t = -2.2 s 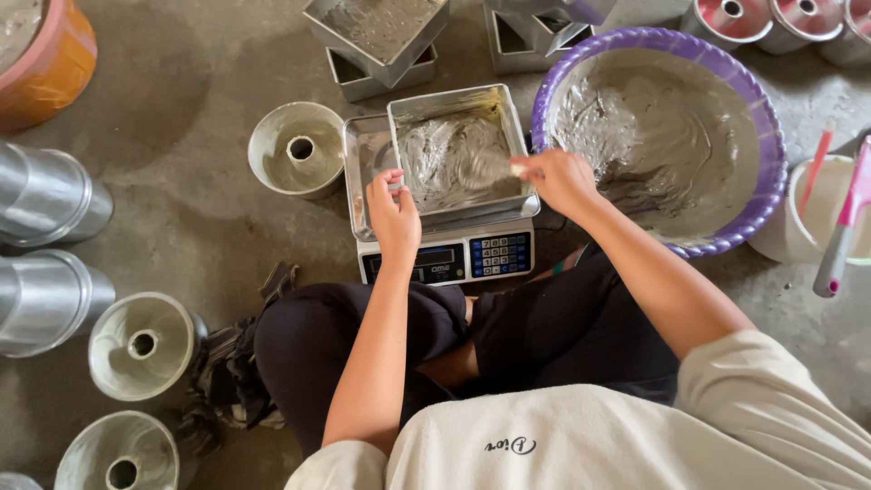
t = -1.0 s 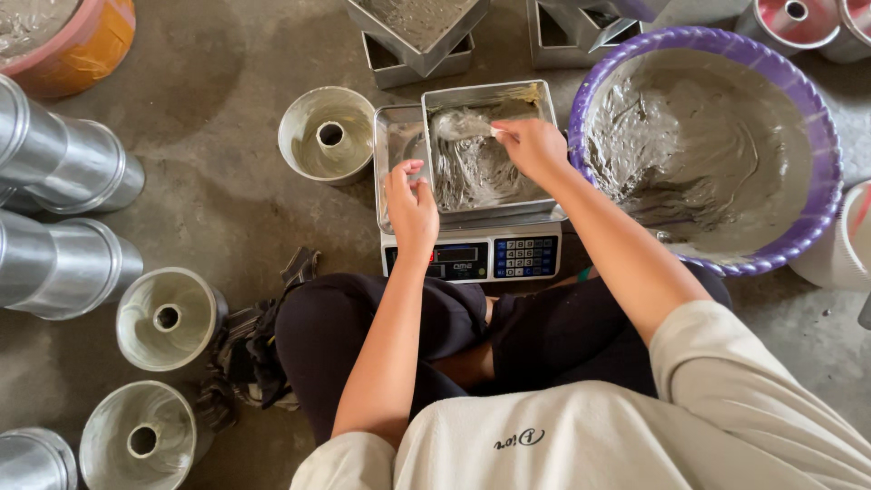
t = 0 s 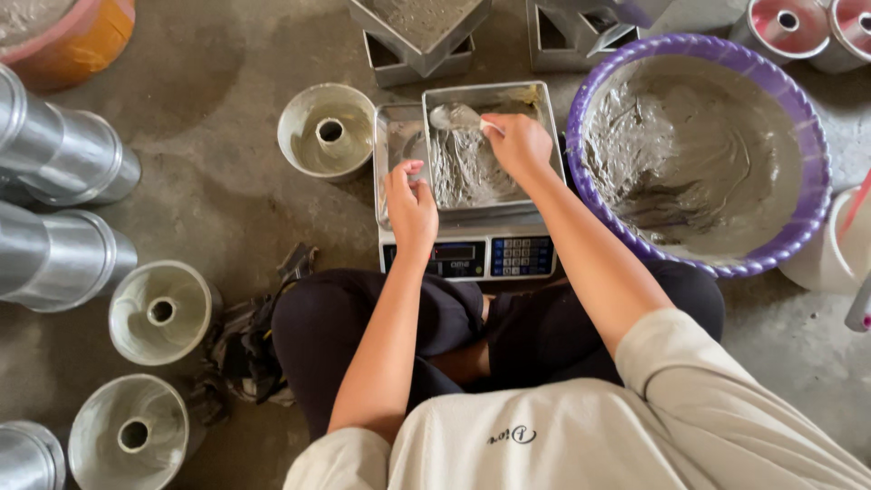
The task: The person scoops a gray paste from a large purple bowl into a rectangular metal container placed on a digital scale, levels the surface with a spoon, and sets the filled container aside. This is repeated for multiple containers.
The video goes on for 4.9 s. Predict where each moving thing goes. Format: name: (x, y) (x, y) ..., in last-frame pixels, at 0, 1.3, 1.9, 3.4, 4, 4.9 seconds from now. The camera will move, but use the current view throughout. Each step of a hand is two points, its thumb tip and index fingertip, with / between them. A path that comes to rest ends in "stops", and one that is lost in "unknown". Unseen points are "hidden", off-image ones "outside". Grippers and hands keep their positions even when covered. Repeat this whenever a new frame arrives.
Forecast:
clear plastic spoon: (463, 118) (490, 137) (517, 146) (535, 148) (529, 120) (556, 172)
left hand: (421, 182)/(419, 164) (429, 184)/(428, 167) (437, 183)/(435, 166) (439, 180)/(437, 164) (431, 178)/(427, 161) (430, 180)/(426, 163)
right hand: (484, 131)/(482, 119) (516, 147)/(509, 135) (542, 153)/(533, 142) (557, 153)/(555, 146) (547, 136)/(550, 127) (571, 164)/(599, 152)

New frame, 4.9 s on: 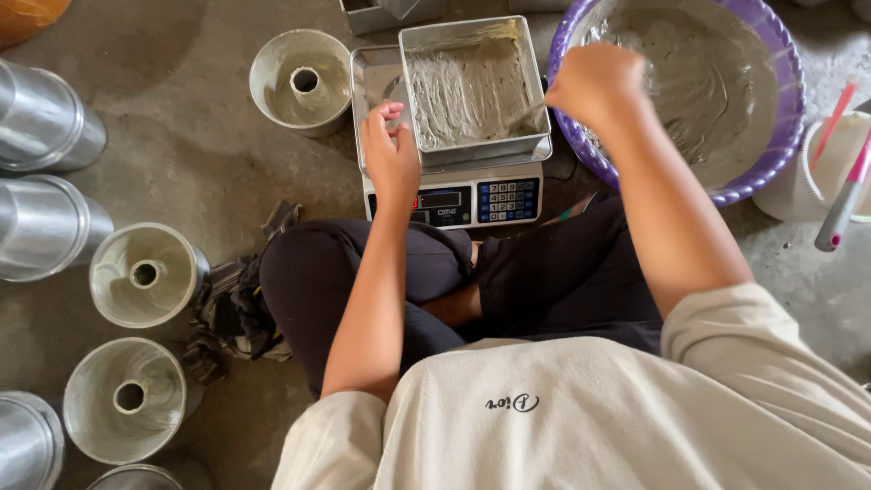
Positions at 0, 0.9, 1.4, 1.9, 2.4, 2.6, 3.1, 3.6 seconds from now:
clear plastic spoon: (531, 113) (490, 83) (497, 40) outside outside outside outside outside
square metal pan: (474, 88) (464, 91) (463, 81) outside outside outside outside outside
left hand: (402, 126)/(396, 106) (387, 125)/(379, 110) (408, 120)/(402, 121) outside outside outside outside outside
right hand: (545, 104)/(573, 90) (517, 107)/(519, 94) (528, 70)/(521, 62) outside outside outside outside outside

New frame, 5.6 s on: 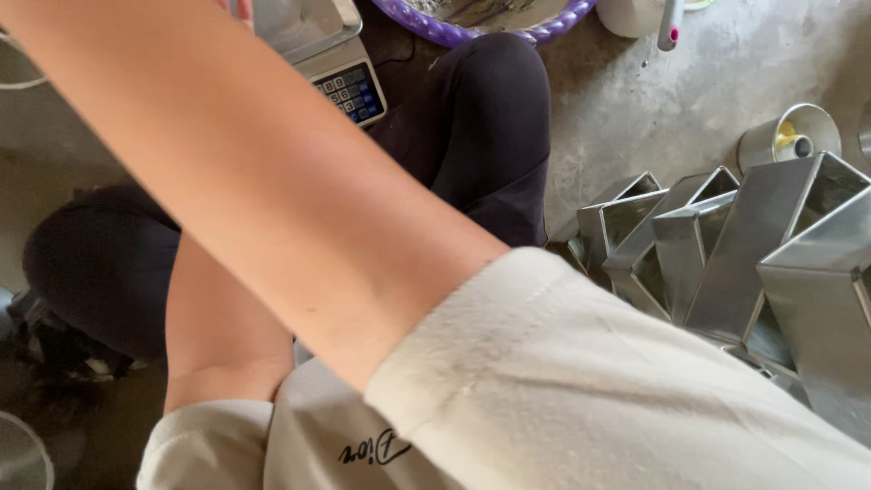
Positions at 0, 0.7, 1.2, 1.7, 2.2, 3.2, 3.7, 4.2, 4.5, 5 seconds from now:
clear plastic spoon: hidden outside (386, 13) (461, 85) (554, 126) (616, 179) (633, 175) (619, 151) (601, 130) (573, 100)
square metal pan: (823, 320) (823, 320) (823, 320) (823, 320) (823, 320) (823, 320) outside (861, 372) (837, 331) (812, 240)
stack of empty square metal pans: (728, 265) (728, 265) (728, 265) (728, 265) (728, 265) (731, 346) (716, 352) (706, 329) (693, 298) (680, 235)
left hand: outside (282, 75)/(263, 67) (361, 71)/(344, 50) (460, 133)/(440, 113) (549, 166)/(554, 165) (608, 195)/(600, 206) (624, 189)/(618, 200) (614, 164)/(611, 182) (595, 147)/(593, 165) (567, 122)/(569, 139)

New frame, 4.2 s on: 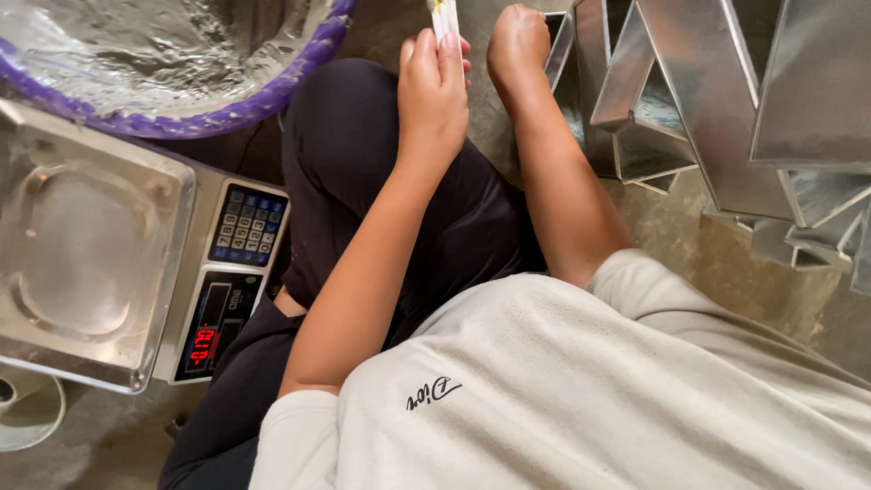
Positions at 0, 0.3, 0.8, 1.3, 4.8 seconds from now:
clear plastic spoon: (444, 16) (406, 15) (352, 14) (329, 7) hidden
square metal pan: (817, 84) (763, 63) outside outside hidden
stack of empty square metal pans: (680, 102) (647, 82) (591, 29) (570, 11) outside
left hand: (448, 36)/(465, 52) (415, 39)/(433, 53) (365, 43)/(387, 52) (348, 42)/(371, 50) unknown
right hand: (510, 32)/(510, 29) (475, 24)/(475, 17) outside/(403, 7) (375, 6)/(387, 10) outside

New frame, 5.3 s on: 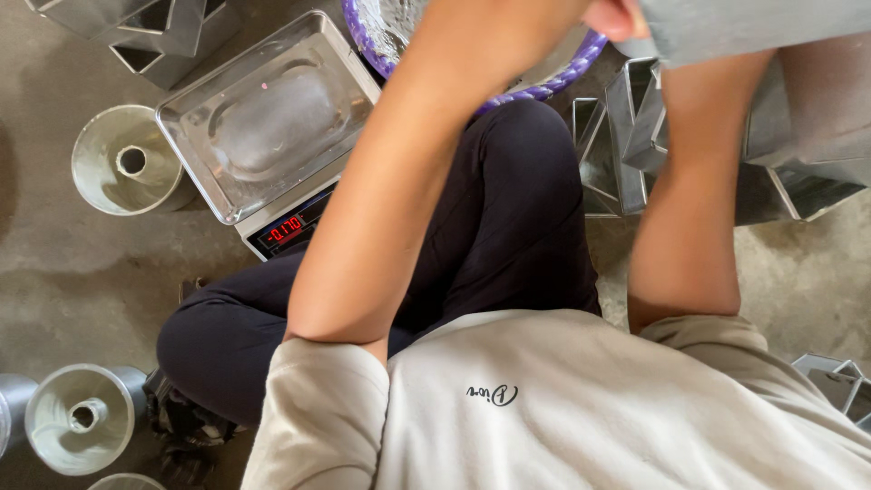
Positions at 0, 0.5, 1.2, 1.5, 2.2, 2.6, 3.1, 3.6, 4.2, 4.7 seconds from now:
clear plastic spoon: hidden hidden (353, 51) (345, 52) (362, 59) (363, 62) (383, 50) (488, 7) (452, 56) outside
square metal pan: hidden (589, 49) (235, 137) (281, 116) (272, 106) stops
stack of empty square metal pans: (688, 116) (644, 89) stops

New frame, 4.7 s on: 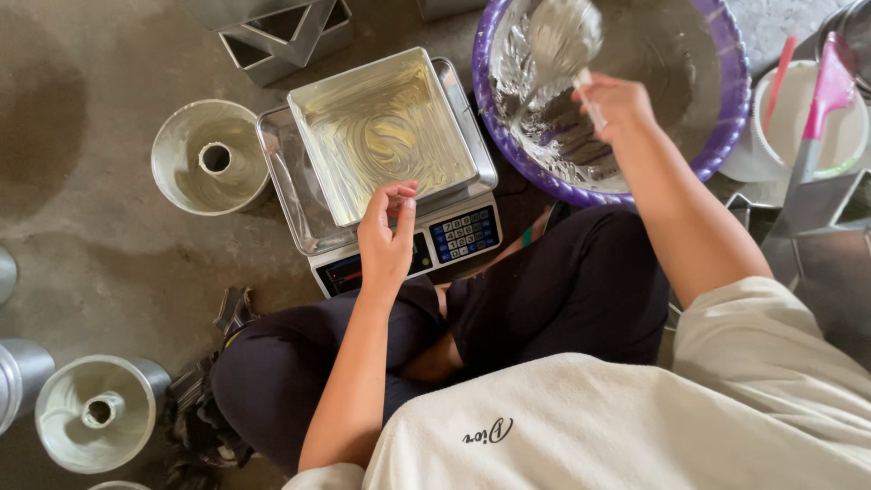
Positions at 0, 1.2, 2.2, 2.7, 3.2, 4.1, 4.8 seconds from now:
clear plastic spoon: (572, 57) (556, 51) (552, 33) (562, 98) (551, 125) (406, 126) (586, 114)
left hand: (410, 199)/(411, 195) (400, 214)/(400, 209) (392, 212)/(390, 204) (417, 201)/(415, 194) (416, 198)/(414, 191) (385, 214)/(381, 206) (411, 202)/(409, 194)
right hand: (586, 89)/(583, 77) (570, 86)/(566, 76) (571, 74)/(566, 57) (606, 110)/(589, 100) (590, 141)/(580, 130) (475, 144)/(445, 134) (629, 110)/(618, 107)

